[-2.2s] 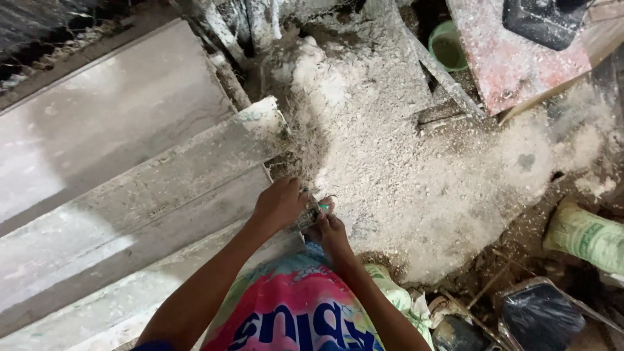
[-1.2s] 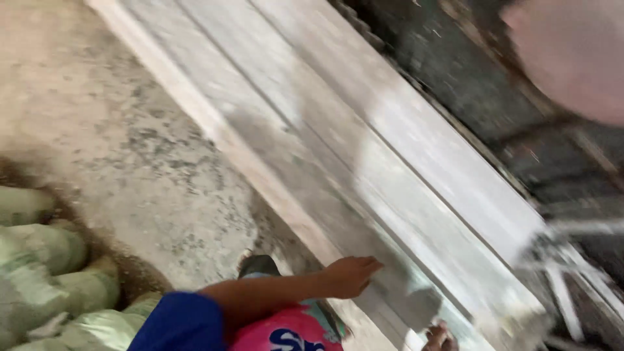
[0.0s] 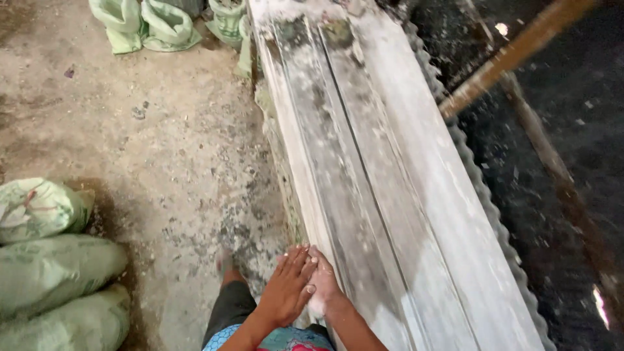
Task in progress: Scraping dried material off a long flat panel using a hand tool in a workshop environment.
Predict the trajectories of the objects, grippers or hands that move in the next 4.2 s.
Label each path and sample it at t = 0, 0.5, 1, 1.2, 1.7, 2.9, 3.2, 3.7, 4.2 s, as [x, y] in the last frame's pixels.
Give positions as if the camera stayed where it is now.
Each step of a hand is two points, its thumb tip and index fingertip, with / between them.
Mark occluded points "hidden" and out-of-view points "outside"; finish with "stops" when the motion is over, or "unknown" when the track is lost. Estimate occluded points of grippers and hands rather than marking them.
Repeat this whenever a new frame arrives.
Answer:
long grey panel with dark green end: [346, 214] [346, 214] [346, 214] [346, 214] [346, 214] [321, 79] [316, 73] stops
small metal hand tool: hidden hidden hidden hidden [315, 42] [309, 18] [307, 12] [313, 20] [316, 23]
left hand: [313, 285]/[316, 259] [238, 100]/[236, 116] [267, 33]/[266, 28] [273, 34]/[272, 29] outside [280, 36]/[270, 40] [278, 31]/[270, 35] [281, 26]/[271, 36] [286, 8]/[281, 29]
right hand: [314, 247]/[292, 247] [300, 115]/[296, 125] [301, 55]/[307, 48] [294, 39]/[307, 24] [307, 35]/[311, 46] [308, 9]/[308, 23] [306, 2]/[306, 17] [313, 11]/[312, 24] [313, 18]/[314, 26]

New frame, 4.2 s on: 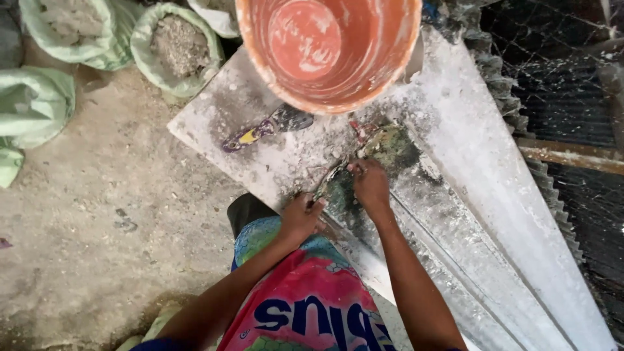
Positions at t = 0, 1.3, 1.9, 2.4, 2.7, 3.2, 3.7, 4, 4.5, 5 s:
long grey panel with dark green end: [419, 273] [417, 276] [415, 273] [418, 283] [424, 291] [441, 300] stops
small metal hand tool: [359, 170] [355, 175] [356, 172] [356, 179] [363, 183] [355, 188] [357, 187] [361, 183] [413, 132] [417, 130]
left hand: [322, 199]/[310, 197] [326, 210]/[321, 198] [319, 200]/[311, 196] [335, 223]/[323, 223] [355, 265]/[351, 251] [327, 230]/[344, 235] [341, 232]/[342, 223] [354, 233]/[344, 220] [392, 219]/[386, 208] [394, 179]/[382, 173]
right hand: [350, 164]/[352, 164] [348, 174]/[354, 175] [347, 171]/[355, 163] [349, 180]/[356, 172] [357, 176]/[355, 175] [349, 181]/[345, 182] [355, 179]/[351, 183] [359, 174]/[351, 179] [410, 128]/[411, 125] [415, 119]/[406, 129]

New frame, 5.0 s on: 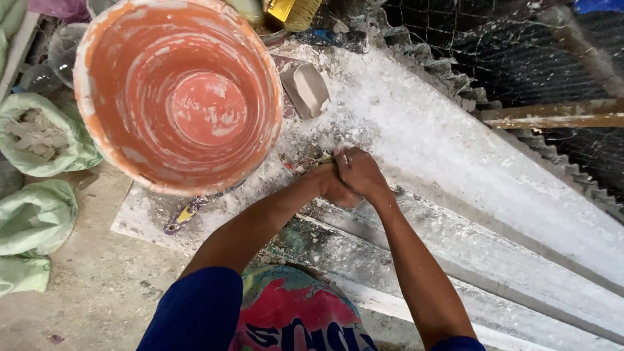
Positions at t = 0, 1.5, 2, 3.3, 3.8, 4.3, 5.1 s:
long grey panel with olive-stained end: [483, 253] [478, 253] [477, 245] [465, 242] [472, 253] [472, 250] [468, 249]
small metal hand tool: [346, 159] [336, 153] [335, 148] hidden hidden hidden hidden
left hand: [359, 198]/[345, 197] [311, 200]/[312, 179] [310, 183]/[301, 177] [305, 194]/[305, 169] [307, 189]/[308, 170] [309, 179]/[303, 162] [327, 195]/[323, 179]
right hand: [336, 151]/[339, 157] [325, 151]/[330, 152] [327, 148]/[332, 153] [334, 202]/[329, 175] [333, 201]/[332, 176] [332, 205]/[333, 190] [330, 169]/[335, 153]

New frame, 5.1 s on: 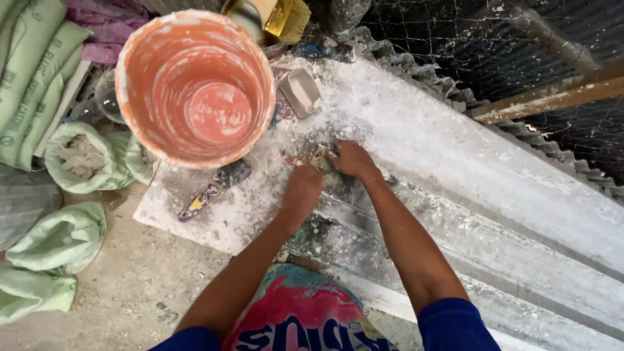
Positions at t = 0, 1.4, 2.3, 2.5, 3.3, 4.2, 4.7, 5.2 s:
long grey panel with olive-stained end: [478, 244] [482, 245] [486, 247] [486, 247] [490, 251] [482, 245] stops
small metal hand tool: hidden [337, 153] hidden hidden [447, 203] [396, 181] stops
left hand: [327, 185]/[323, 172] [350, 191]/[346, 188] [327, 177]/[318, 152] [338, 169]/[341, 143] [349, 170]/[342, 153] [345, 167]/[340, 152] [343, 168]/[341, 155] [351, 171]/[348, 153]
right hand: [326, 156]/[331, 144] [334, 151]/[334, 150] [459, 233]/[459, 232] [465, 232]/[480, 230] [444, 201]/[442, 202] [394, 183]/[393, 182] [396, 181]/[394, 182] [400, 181]/[395, 182]

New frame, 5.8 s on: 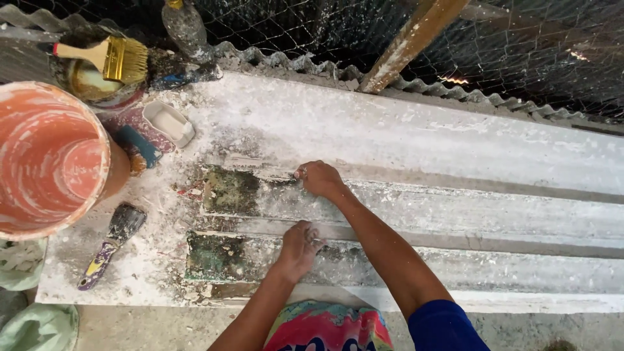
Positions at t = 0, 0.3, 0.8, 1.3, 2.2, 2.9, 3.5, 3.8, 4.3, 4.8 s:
long grey panel with olive-stained end: [419, 210] [422, 210] [420, 208] [430, 203] [440, 194] [455, 201] [499, 214] [494, 213] [481, 208] [467, 209]
left hand: [308, 224]/[309, 228] [318, 219]/[319, 217] [316, 213]/[305, 220] [314, 204]/[303, 212] [395, 220]/[396, 218] [434, 225]/[422, 214] [429, 215]/[430, 216] [432, 216]/[430, 218] [439, 216]/[438, 218] [431, 219]/[433, 223]
right hand: [299, 172]/[299, 176] [297, 173]/[298, 176] [297, 177]/[299, 178] [348, 185]/[348, 168] [475, 217]/[471, 217] [588, 228]/[578, 227] outside outside outside [621, 235]/outside

